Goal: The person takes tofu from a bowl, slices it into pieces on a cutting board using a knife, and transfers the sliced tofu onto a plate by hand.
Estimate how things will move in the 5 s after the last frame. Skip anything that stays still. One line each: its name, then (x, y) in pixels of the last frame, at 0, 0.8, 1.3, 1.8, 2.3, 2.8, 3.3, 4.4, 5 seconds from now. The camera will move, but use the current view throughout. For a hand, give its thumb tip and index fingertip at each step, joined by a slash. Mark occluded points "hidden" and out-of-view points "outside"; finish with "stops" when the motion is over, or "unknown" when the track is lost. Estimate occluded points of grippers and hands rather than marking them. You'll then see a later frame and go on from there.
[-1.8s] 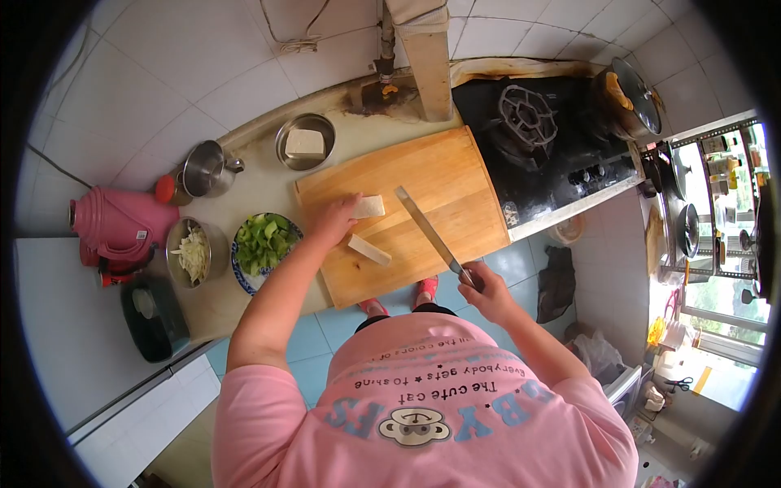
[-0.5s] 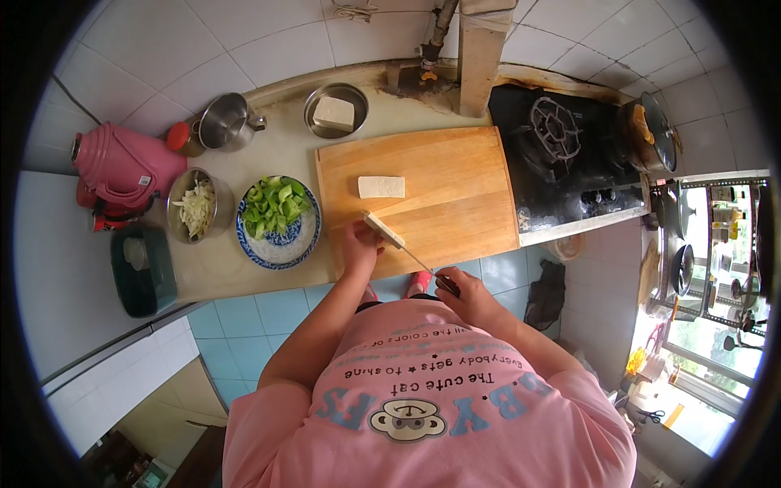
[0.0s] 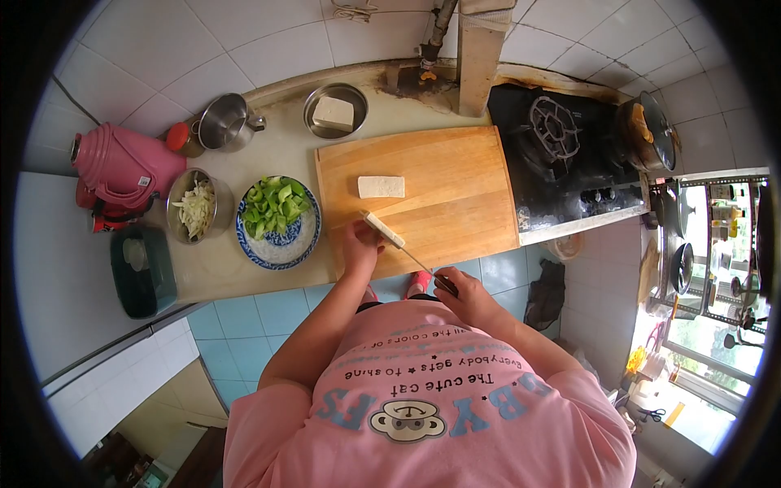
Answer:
steel cleaver: (412, 256) (410, 252) (403, 246) (402, 240) (416, 224) (471, 223) (471, 224) (437, 225) (431, 230)
flat tofu slab: (382, 187) (382, 187) (382, 187) (382, 187) (382, 187) (396, 187) (399, 189) (394, 218) (395, 220)
narrow tofu slice: (383, 229) (384, 228) (384, 228) (380, 225) (376, 218) (394, 185) (392, 187) (385, 217) (384, 218)
left hand: (379, 228)/(367, 222) (379, 226)/(368, 220) (377, 226)/(368, 221) (379, 224)/(361, 209) (376, 215)/(373, 202) (383, 191)/(395, 171) (380, 206)/(394, 170) (374, 233)/(354, 208) (369, 230)/(350, 222)
right hand: (438, 295)/(439, 274) (435, 286)/(436, 272) (430, 279)/(431, 265) (432, 284)/(433, 265) (442, 282)/(444, 264) (481, 278)/(486, 262) (481, 281)/(487, 267) (460, 269)/(464, 254) (455, 272)/(458, 257)

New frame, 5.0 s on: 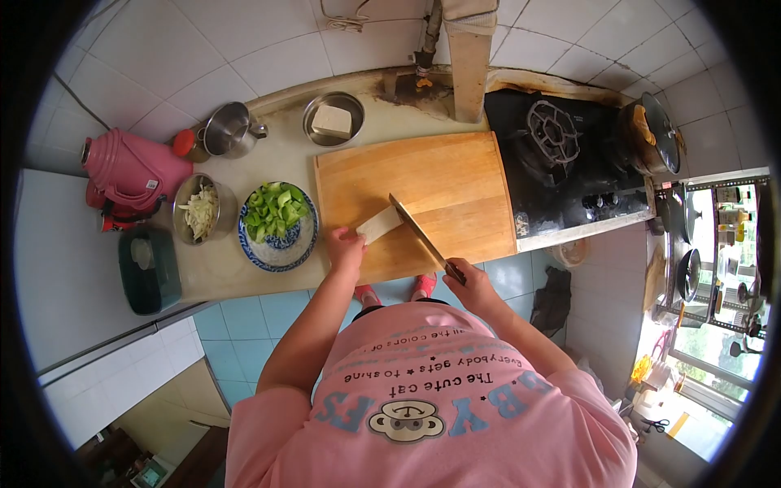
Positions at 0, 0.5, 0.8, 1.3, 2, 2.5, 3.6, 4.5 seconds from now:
steel cleaver: (422, 235) (428, 239) (418, 269) (400, 279) (430, 287) (442, 287) (419, 230) (414, 251)
narrow tofu slice: (379, 223) (415, 216) (397, 246) (372, 252) (382, 222) (386, 222) (381, 221) hidden
left hand: (364, 235)/(347, 227) (345, 222)/(328, 215) (390, 253)/(401, 213) (378, 250)/(387, 223) (381, 222)/(385, 206) (385, 223)/(387, 210) (368, 236)/(365, 217) (379, 232)/(391, 219)
right hand: (446, 277)/(450, 262) (454, 279)/(456, 262) (458, 298)/(451, 283) (451, 305)/(442, 292) (472, 318)/(468, 306) (482, 322)/(481, 308) (440, 283)/(444, 264) (433, 297)/(435, 277)

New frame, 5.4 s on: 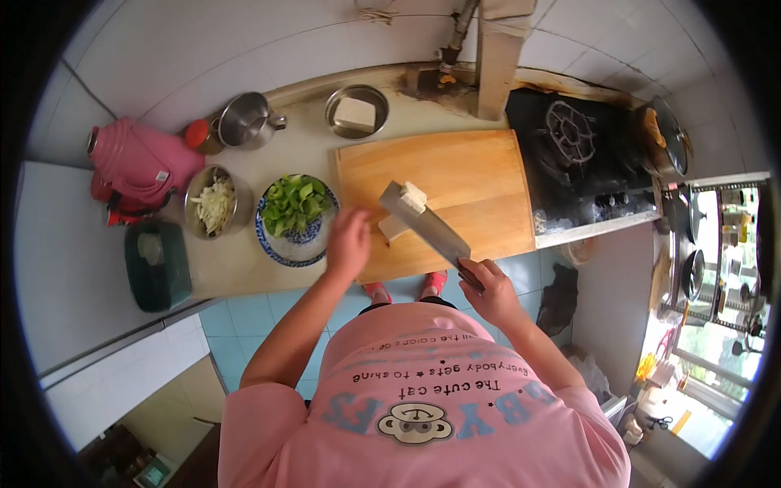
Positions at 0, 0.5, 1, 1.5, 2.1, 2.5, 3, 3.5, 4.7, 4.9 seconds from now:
steel cleaver: (432, 228) (353, 266) (367, 281) (435, 245) (440, 251) (438, 246) (437, 239) (433, 244) (358, 255) (324, 270)
flat tofu slab: (394, 226) (394, 226) (394, 226) (394, 226) (406, 219) (407, 218) (409, 216) (406, 220) (385, 229) (385, 229)
small cut tofu pieces: (414, 196) (318, 252) (314, 241) stops
small cut tofu pieces: hidden hidden hidden hidden hidden (417, 213) (423, 208) (418, 216) (323, 245) (292, 267)
left hand: (364, 224)/(367, 211) (321, 265)/(316, 251) (315, 248)/(308, 239) (373, 245)/(374, 231) (405, 226)/(412, 218) (405, 228)/(413, 219) (402, 232)/(407, 226) (400, 231)/(409, 221) (277, 248)/(272, 238) (293, 288)/(286, 275)
right hand: (464, 284)/(463, 261) (392, 289)/(380, 279) (416, 305)/(405, 293) (462, 302)/(463, 283) (458, 295)/(461, 275) (455, 289)/(457, 270) (456, 285)/(458, 267) (453, 293)/(455, 273) (408, 284)/(393, 269) (368, 291)/(353, 281)

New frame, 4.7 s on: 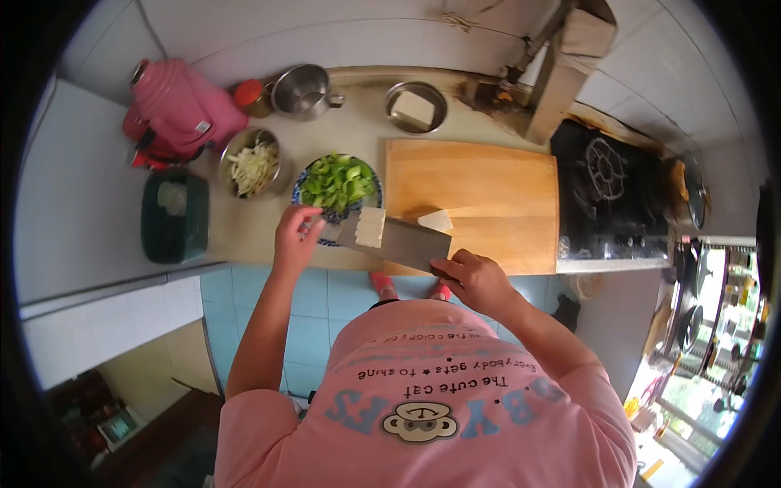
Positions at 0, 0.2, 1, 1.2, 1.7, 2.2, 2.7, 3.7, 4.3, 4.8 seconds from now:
steel cleaver: (405, 243) (365, 252) (347, 254) (358, 261) (454, 242) (476, 248) (472, 253) (471, 247) (463, 247) (459, 244)
small cut tofu pieces: (370, 227) (331, 243) (322, 222) (323, 219) (327, 224) stops
small cut tofu pieces: hidden hidden hidden hidden hidden hidden hidden (463, 215) (456, 219) (416, 223)
left hand: (319, 221)/(317, 210) (325, 264)/(321, 251) (320, 237)/(317, 228) (324, 236)/(320, 226) (315, 231)/(319, 214) (437, 231)/(445, 225) (434, 228)/(446, 220) (428, 233)/(437, 226) (428, 233)/(443, 224) (433, 234)/(436, 230)
right hand: (447, 280)/(437, 263) (405, 281)/(393, 268) (389, 281)/(377, 269) (404, 289)/(395, 278) (489, 301)/(491, 281) (492, 300)/(495, 282) (485, 300)/(488, 281) (486, 294)/(489, 277) (478, 296)/(481, 278) (474, 291)/(475, 275)

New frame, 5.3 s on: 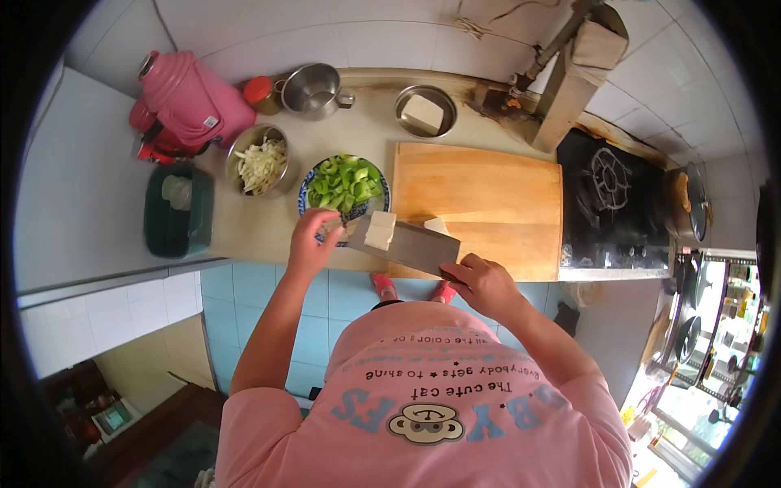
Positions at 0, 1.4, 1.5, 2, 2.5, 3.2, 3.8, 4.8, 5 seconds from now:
steel cleaver: (412, 246) (450, 259) (467, 250) (469, 259) (465, 263) (463, 257) (457, 260) (461, 254) (475, 242)
small cut tofu pieces: (379, 229) (345, 223) stops
small cut tofu pieces: hidden hidden hidden hidden hidden (447, 226) (441, 231) (447, 224) (458, 210)
left hand: (339, 231)/(335, 217) (349, 245)/(343, 223) (350, 244)/(342, 219) (432, 241)/(440, 233) (428, 238)/(439, 233) (429, 242)/(436, 236) (424, 238)/(431, 228) (427, 240)/(432, 233) (431, 237)/(440, 225)
right hand: (455, 284)/(448, 267) (485, 312)/(485, 293) (495, 310)/(497, 292) (487, 311)/(489, 294) (479, 309)/(483, 293) (476, 304)/(480, 289) (474, 310)/(477, 294) (476, 302)/(479, 288) (492, 298)/(497, 280)

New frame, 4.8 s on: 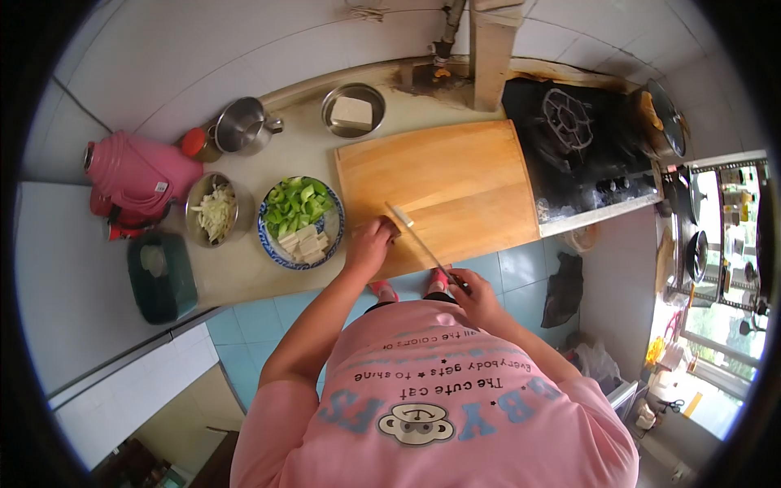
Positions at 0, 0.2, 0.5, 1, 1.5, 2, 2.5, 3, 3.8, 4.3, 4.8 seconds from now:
steel cleaver: (422, 244) (428, 229) (396, 240) (354, 252) (350, 262) (433, 255) (454, 232) (427, 242) (370, 221) (487, 207) (512, 240)
flat tofu slab: (400, 223) (401, 222) (399, 221) (395, 219) (395, 219) (395, 219) (400, 219) (380, 221) (279, 241) hidden hidden
small cut tofu pieces: (404, 216) (407, 201) (361, 222) (327, 242) (324, 225) (324, 231) stops
left hand: (388, 238)/(391, 230) (390, 234)/(396, 219) (304, 243)/(299, 232) (322, 263)/(317, 253) (318, 245)/(314, 237) (338, 241)/(320, 220) (397, 225)/(383, 220) (387, 223)/(364, 218) (284, 232)/(262, 227) (344, 123)/(361, 95) (348, 125)/(364, 99)
right hand: (451, 288)/(451, 272) (462, 281)/(463, 262) (442, 275)/(435, 258) (401, 272)/(388, 264) (401, 279)/(391, 271) (481, 297)/(479, 278) (479, 264)/(478, 260) (461, 274)/(458, 265) (411, 262)/(412, 246) (500, 266)/(504, 251) (513, 294)/(520, 282)

